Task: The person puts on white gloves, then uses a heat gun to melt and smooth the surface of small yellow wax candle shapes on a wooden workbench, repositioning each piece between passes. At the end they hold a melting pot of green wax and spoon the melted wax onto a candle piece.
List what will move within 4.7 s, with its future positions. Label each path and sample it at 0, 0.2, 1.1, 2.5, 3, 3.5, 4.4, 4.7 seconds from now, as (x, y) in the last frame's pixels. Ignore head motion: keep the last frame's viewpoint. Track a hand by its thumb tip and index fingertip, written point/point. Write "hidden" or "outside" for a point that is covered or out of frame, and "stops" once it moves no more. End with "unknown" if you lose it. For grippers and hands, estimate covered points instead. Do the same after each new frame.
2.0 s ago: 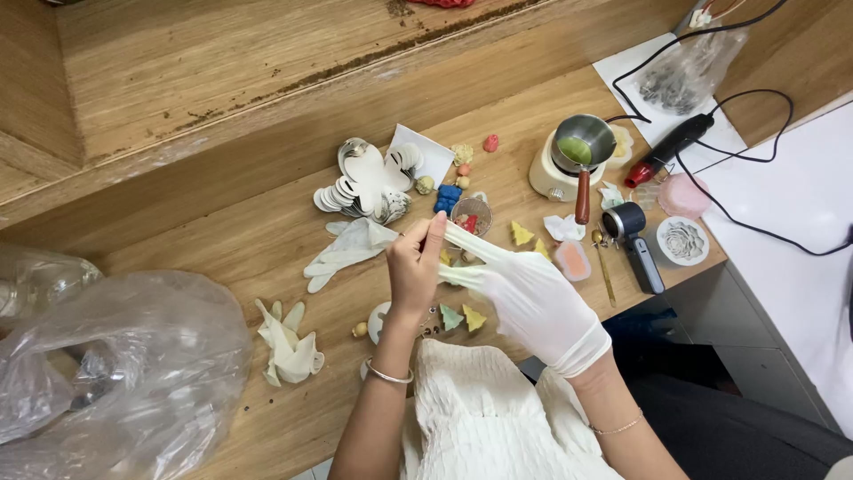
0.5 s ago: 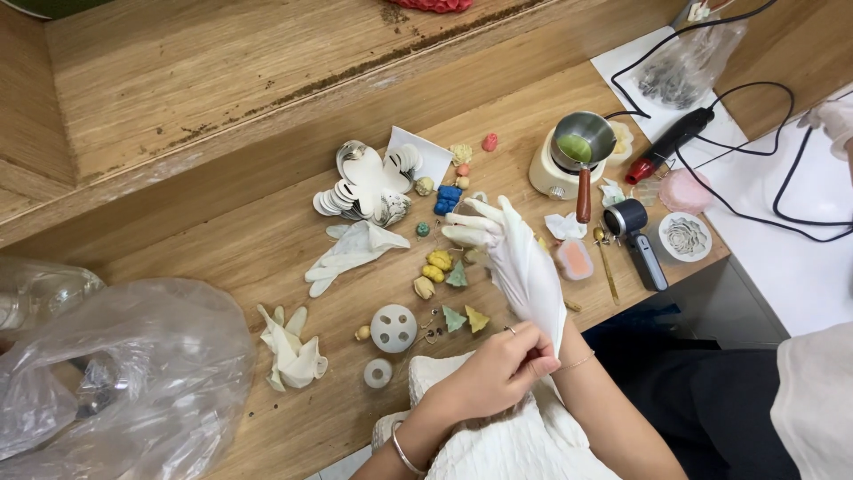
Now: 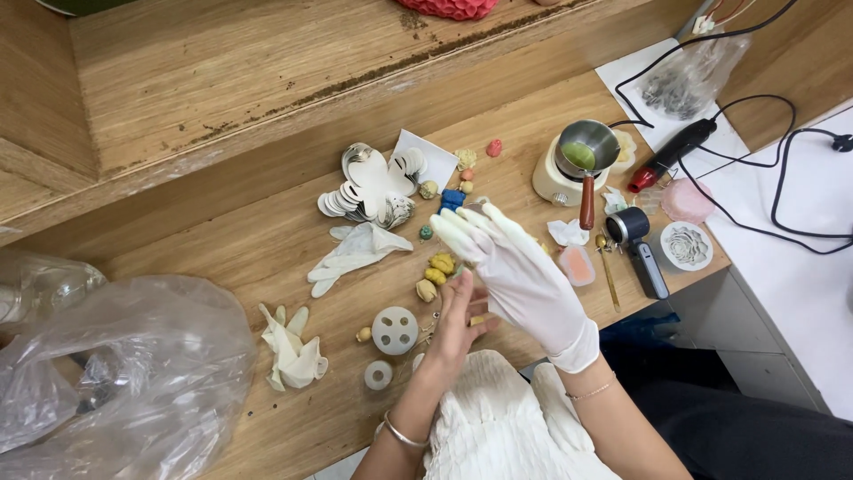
left hand: (467, 274)/(470, 273) (451, 248)/(457, 246) (466, 249)/(415, 225) (470, 317)/(462, 326) (492, 317)/(480, 326) (506, 329)/(495, 340) (502, 342)/(487, 354) (508, 365)/(499, 369)
right hand: (466, 278)/(450, 218) (462, 303)/(455, 248) (549, 267)/(514, 250) (467, 272)/(464, 251) (478, 253)/(459, 251) (476, 260)/(441, 257) (443, 295)/(419, 286) (425, 322)/(397, 293)

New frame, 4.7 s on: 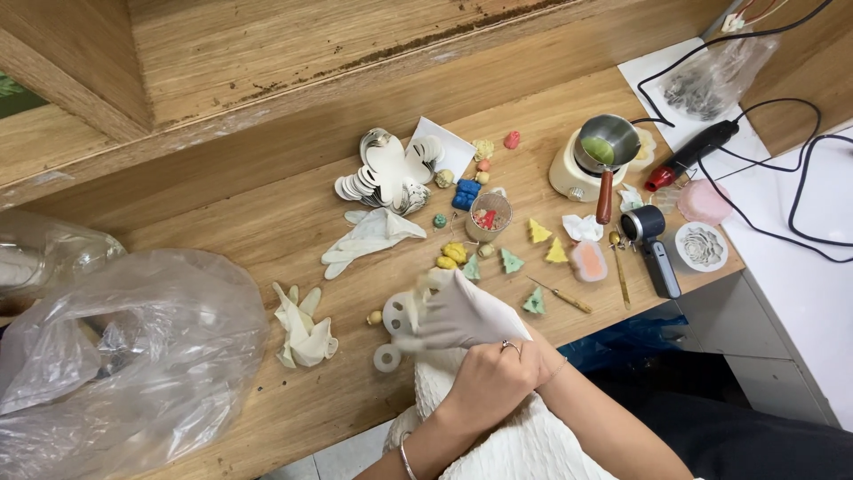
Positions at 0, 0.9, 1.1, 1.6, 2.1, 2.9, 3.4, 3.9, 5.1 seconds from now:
left hand: (527, 361)/(518, 365) (549, 368)/(535, 379) (557, 375)/(540, 384) (570, 357)/(565, 353) (491, 280)/(485, 298) (542, 320)/(537, 302) (547, 356)/(540, 346) (432, 258)/(422, 242) (348, 222)/(356, 217)
right hand: (445, 314)/(420, 284) (462, 238)/(430, 206) (458, 226)/(415, 194) (444, 212)/(410, 182) (491, 213)/(471, 192) (477, 195)/(478, 160) (526, 192)/(482, 175) (587, 230)/(550, 196) (397, 208)/(404, 207)

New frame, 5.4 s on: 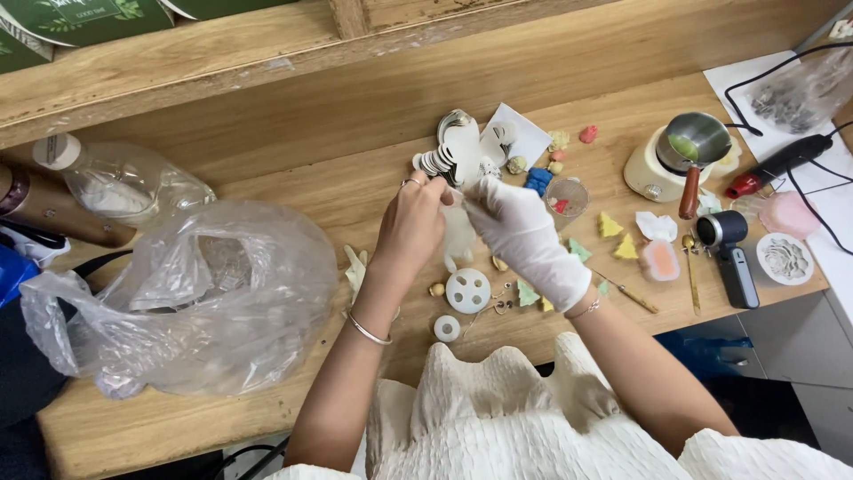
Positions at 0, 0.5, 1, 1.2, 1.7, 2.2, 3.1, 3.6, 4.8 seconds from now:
left hand: (433, 209)/(445, 200) (441, 222)/(440, 205) (477, 261)/(479, 251) (461, 246)/(463, 243) (444, 243)/(441, 234) (461, 232)/(457, 205) (439, 242)/(461, 222) (435, 233)/(434, 223) (465, 206)/(491, 198)
right hand: (465, 203)/(468, 197) (456, 259)/(462, 255) (499, 220)/(503, 219) (465, 252)/(471, 249) (455, 263)/(466, 261) (446, 276)/(440, 266) (492, 221)/(473, 221) (456, 285)/(458, 248) (517, 281)/(520, 270)

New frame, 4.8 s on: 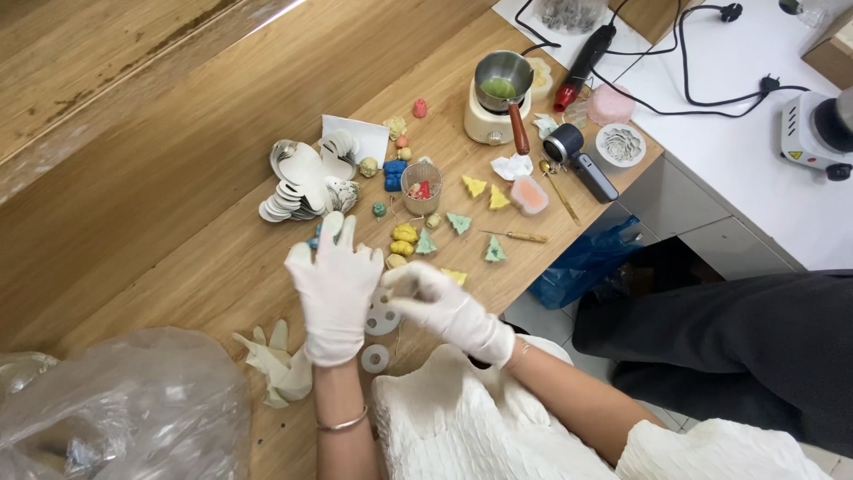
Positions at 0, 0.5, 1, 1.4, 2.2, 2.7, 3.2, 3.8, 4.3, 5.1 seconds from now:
pink wax-filled silicone mold: (529, 196) (529, 196) (529, 196) (529, 196) (529, 196) (529, 196) (529, 196) (512, 207) (508, 208) (557, 195)
left hand: (315, 249)/(338, 229) (388, 224)/(400, 183) (449, 168)/(447, 138) (471, 115)/(451, 93) (350, 197)/(380, 119) (289, 234)/(303, 146) (444, 285)/(460, 284) (508, 281)/(495, 284) (515, 285)/(496, 286) (521, 279)/(500, 286)
right hand: (399, 297)/(397, 284) (497, 149)/(505, 156) (498, 142)/(484, 156) (550, 204)/(541, 159) (501, 262)/(490, 248) (437, 314)/(433, 292) (540, 257)/(540, 248) (510, 202)/(516, 199) (502, 209)/(516, 202) (567, 201)/(536, 199)

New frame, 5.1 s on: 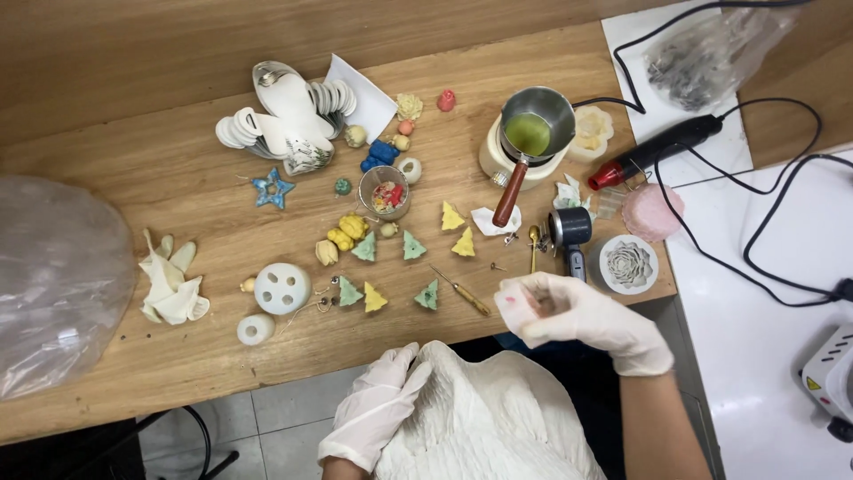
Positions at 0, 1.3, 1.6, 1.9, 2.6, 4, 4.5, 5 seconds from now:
pink wax-filled silicone mold: (520, 307) (457, 95) (457, 95) (457, 95) hidden hidden hidden hidden
left hand: (429, 365)/(415, 350) (397, 361)/(384, 338) (402, 356)/(393, 333) (398, 353)/(387, 332) (431, 317)/(450, 292) (375, 261)/(369, 256) (404, 260)/(376, 241) (401, 266)/(386, 251)
right hand: (522, 324)/(505, 289) (573, 231)/(523, 235) outside outside (478, 351)/(487, 338) (481, 310)/(497, 294) stops

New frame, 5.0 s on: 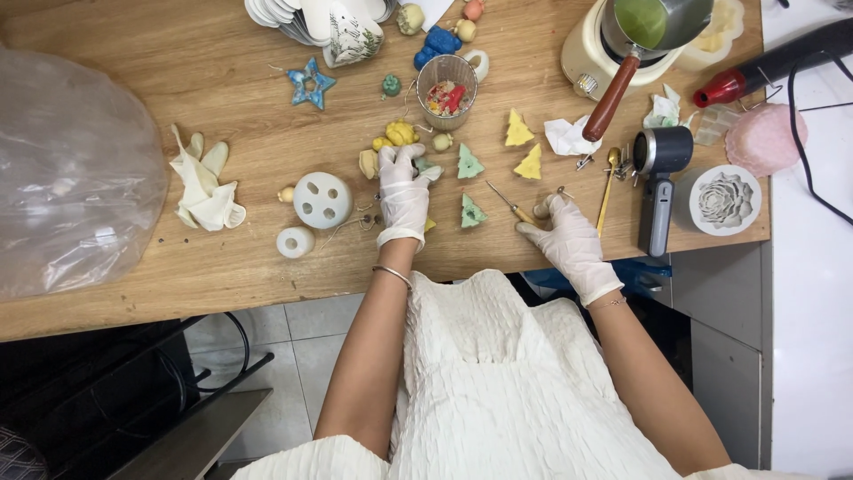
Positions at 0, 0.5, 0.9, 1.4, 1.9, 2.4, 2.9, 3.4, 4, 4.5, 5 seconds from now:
yellow tree-shaped wax candle: (517, 129) (517, 129) (517, 129) (517, 129) (517, 129) (517, 129) (517, 129) (517, 129) (522, 136) (492, 168) (434, 241)
wooden-handled awl: (517, 211) (520, 208) (525, 209) (506, 189) (506, 189) (506, 189) (506, 189) (506, 189) (506, 189) hidden hidden
left hand: (440, 172)/(425, 151) (408, 194)/(399, 182) (430, 254)/(418, 216) (445, 257)/(422, 217) (452, 259)/(421, 219) (450, 259)/(419, 218) (449, 257)/(418, 216) (433, 267)/(400, 224) (427, 276)/(394, 231) (445, 245)/(421, 192) (456, 272)/(410, 193)
right hand: (521, 230)/(542, 215) (522, 228)/(544, 216) (525, 227)/(543, 220) (519, 199)/(546, 153) (513, 199)/(538, 151) (515, 198)/(537, 151) (511, 168)/(521, 123) (508, 159)/(520, 123) (500, 154)/(552, 90) (493, 190)/(556, 120) (526, 224)/(466, 186)

